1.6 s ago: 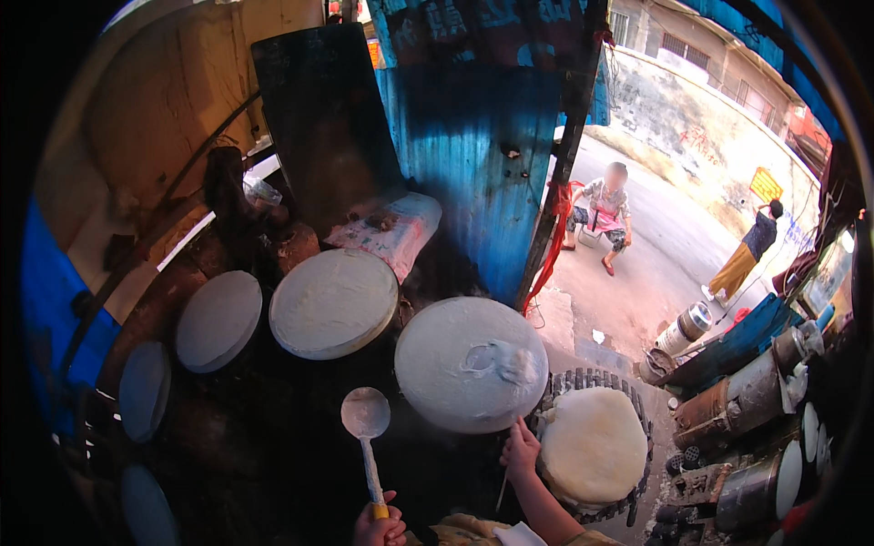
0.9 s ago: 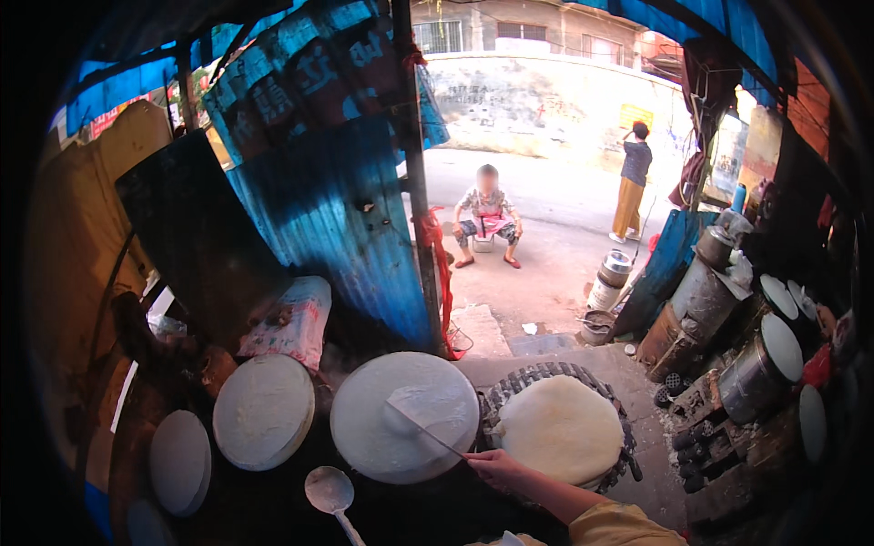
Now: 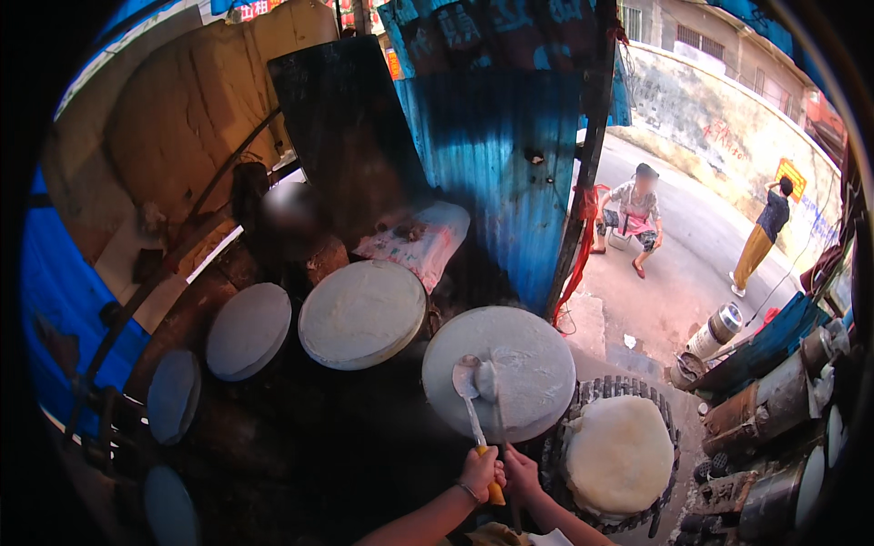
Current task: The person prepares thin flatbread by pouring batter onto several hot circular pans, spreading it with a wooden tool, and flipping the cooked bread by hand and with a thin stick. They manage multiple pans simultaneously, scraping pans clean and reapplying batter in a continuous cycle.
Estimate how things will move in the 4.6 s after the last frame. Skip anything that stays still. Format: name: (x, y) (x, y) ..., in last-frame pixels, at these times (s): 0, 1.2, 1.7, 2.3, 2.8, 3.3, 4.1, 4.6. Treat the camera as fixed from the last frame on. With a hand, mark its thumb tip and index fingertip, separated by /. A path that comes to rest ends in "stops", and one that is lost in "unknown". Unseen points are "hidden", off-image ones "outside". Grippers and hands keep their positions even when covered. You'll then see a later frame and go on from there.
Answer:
metal ladle with yellow handle: (474, 419) (367, 469) (357, 465) (323, 424) (252, 477) (198, 507) (187, 528) (174, 513)
long flat wooden spreader stick: (504, 444) (485, 449) (600, 395) (443, 390) (377, 371) (283, 310) (169, 450) (113, 358)
thin round cooked flatbread: (173, 396) (173, 396) (173, 396) (173, 396) (173, 396) (173, 396) (167, 396) (130, 370)
left hand: (495, 446)/(494, 448) (373, 507)/(383, 500) (357, 506)/(357, 508) (333, 461)/(328, 470) (271, 495)/(268, 487) (223, 525)/(218, 516) (213, 529)/(214, 531) (197, 515)/(193, 511)
right hand: (512, 452)/(505, 444) (502, 488)/(506, 477) (590, 396)/(585, 395) (447, 411)/(442, 402) (383, 388)/(378, 383) (277, 322)/(278, 311) (179, 439)/(182, 436) (140, 362)/(140, 359)

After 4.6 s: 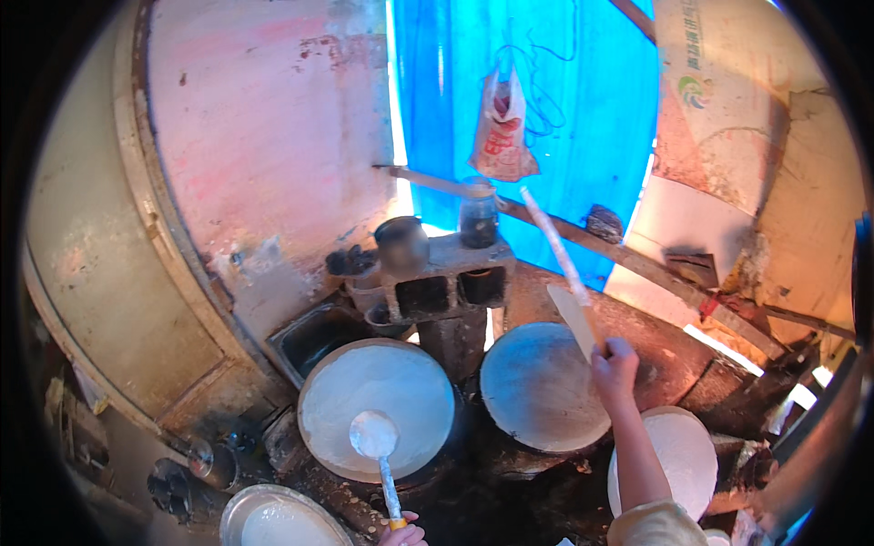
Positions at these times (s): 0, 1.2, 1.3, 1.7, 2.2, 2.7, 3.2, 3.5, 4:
metal ladle with yellow handle: (386, 475) outside outside hidden outside (395, 522) (367, 489) (352, 481) (319, 524)
long flat wooden spreader stick: (578, 289) hidden hidden hidden outside (575, 545) (505, 451) (535, 428) (327, 527)
left hand: (403, 523)/(408, 524) outside outside unknown

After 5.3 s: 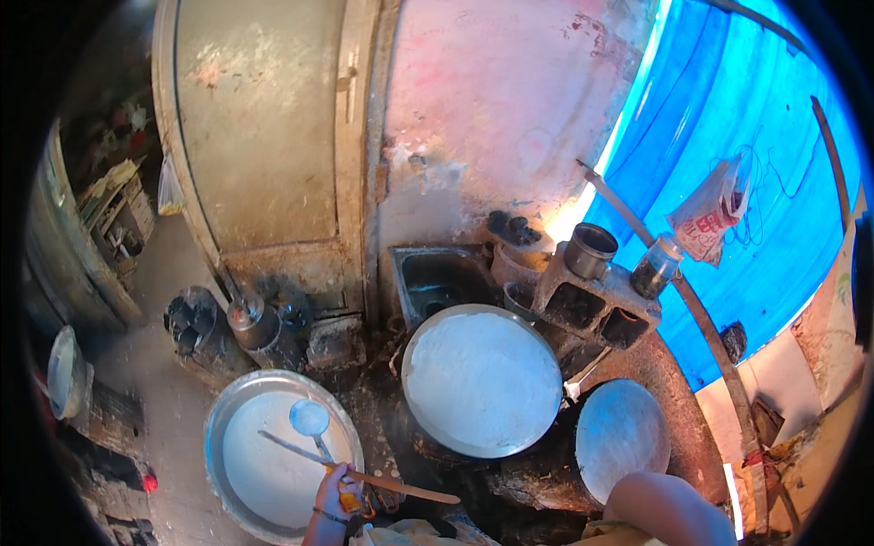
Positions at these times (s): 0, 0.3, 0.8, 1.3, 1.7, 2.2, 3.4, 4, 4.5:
long flat wooden spreader stick: (358, 474) (356, 473) (353, 472) (350, 472) (384, 483) hidden hidden hidden hidden
dark pan scraper: hidden hidden (553, 315) (580, 412) (608, 401) (642, 398) (656, 422) (586, 396) (598, 484)
left hand: (341, 466)/(348, 468) (343, 462)/(349, 465) (342, 479)/(344, 484) (326, 469)/(328, 471) (323, 468)/(325, 471) (391, 421)/(394, 422) (411, 411)/(416, 411) (384, 426)/(389, 427) (400, 419)/(406, 421)
right hand: outside (568, 326)/(568, 325) (555, 317)/(561, 310) (566, 430)/(572, 424) (600, 403)/(607, 405) (639, 394)/(640, 404) (650, 401)/(652, 407) (566, 402)/(570, 404) (577, 489)/(591, 494)

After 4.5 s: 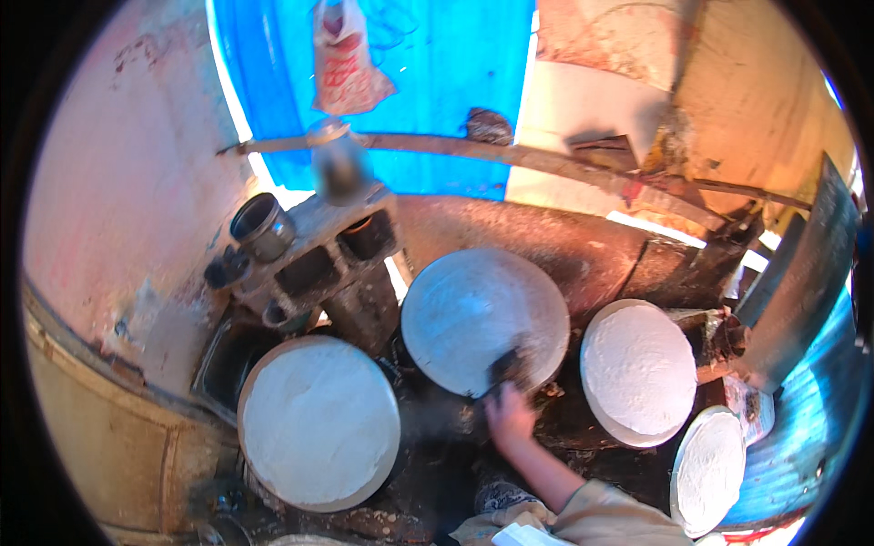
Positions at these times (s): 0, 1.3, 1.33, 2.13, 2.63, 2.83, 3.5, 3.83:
dark pan scraper: (508, 374) (451, 269) (429, 274) (312, 286) hidden hidden hidden hidden
left hand: (314, 518)/(318, 516) (292, 491)/(295, 486) (291, 498)/(294, 494) outside (329, 490)/(335, 486) (372, 451)/(381, 449) (427, 459)/(439, 455) (414, 471)/(427, 467)
right hand: (496, 397)/(513, 385) (444, 264)/(453, 266) (420, 272)/(429, 271) (311, 282)/(307, 275) (605, 348)/(623, 323) (698, 365)/(710, 353) (730, 334)/(743, 326) (739, 333)/(749, 328)

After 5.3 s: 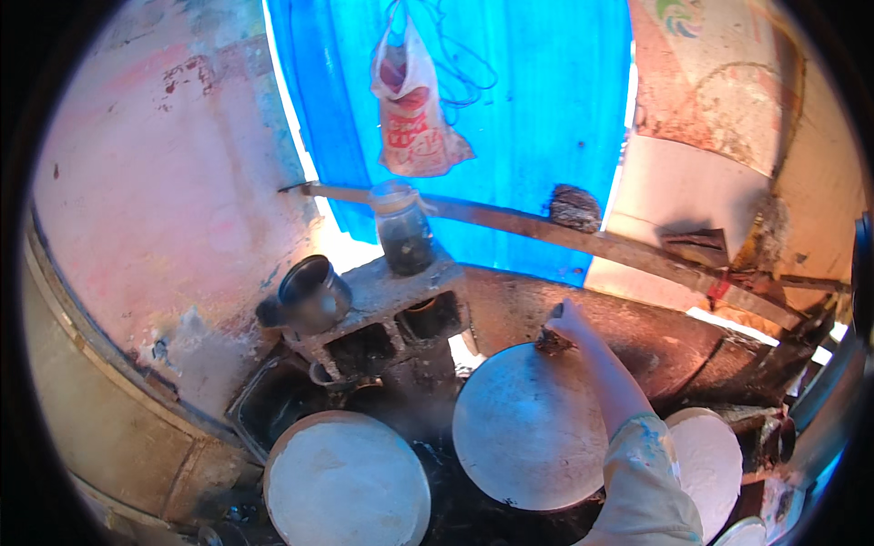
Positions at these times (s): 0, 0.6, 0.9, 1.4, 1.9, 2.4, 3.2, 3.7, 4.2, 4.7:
dark cylindrical oiling pad: (554, 334) (467, 501) (563, 520) (614, 481) (725, 477) (788, 429) hidden hidden hidden hidden
right hand: (547, 325)/(561, 303) (491, 509)/(462, 490) (575, 532)/(581, 511) (611, 485)/(639, 465) (711, 490)/(732, 472) (785, 440)/(800, 425) outside outside outside outside

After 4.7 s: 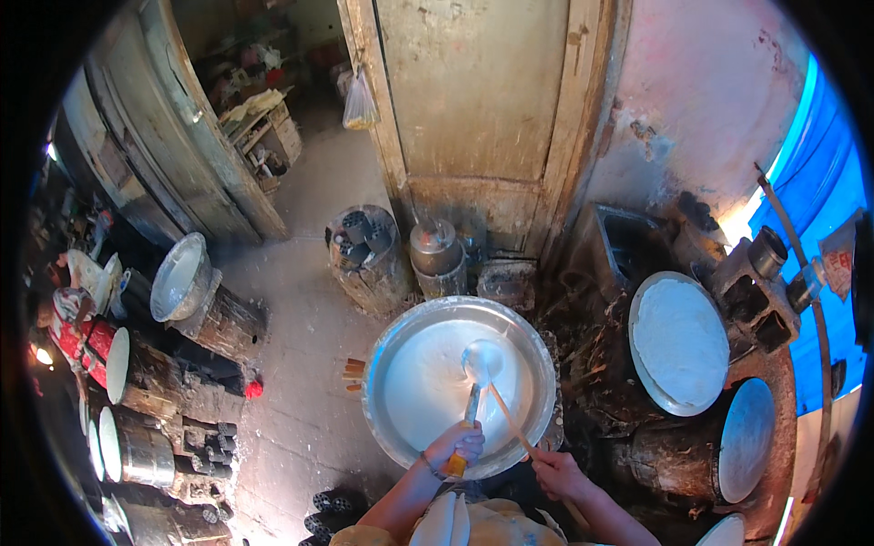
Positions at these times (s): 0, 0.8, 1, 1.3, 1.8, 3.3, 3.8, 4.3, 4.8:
metal ladle with yellow handle: (472, 403) (402, 333) (431, 383) (446, 395) (605, 367) (756, 442) (754, 412) (731, 401) (712, 405)
long flat wooden spreader stick: (523, 440) (520, 357) (520, 370) (516, 385) (637, 412) (713, 487) (727, 464) (734, 455) (724, 454)
left hand: (475, 430)/(476, 426) (404, 407)/(414, 388) (418, 415)/(432, 408) (438, 426)/(452, 419) (579, 403)/(586, 401) (739, 443)/(748, 438) (738, 419)/(746, 412) (716, 424)/(720, 413) (684, 420)/(695, 423)
right hand: (534, 465)/(525, 457) (552, 440)/(553, 409) (544, 432)/(545, 405) (543, 437)/(543, 414) (622, 471)/(636, 456) (711, 483)/(708, 482) (726, 466)/(723, 466) (733, 456)/(729, 456) (720, 463)/(719, 463)

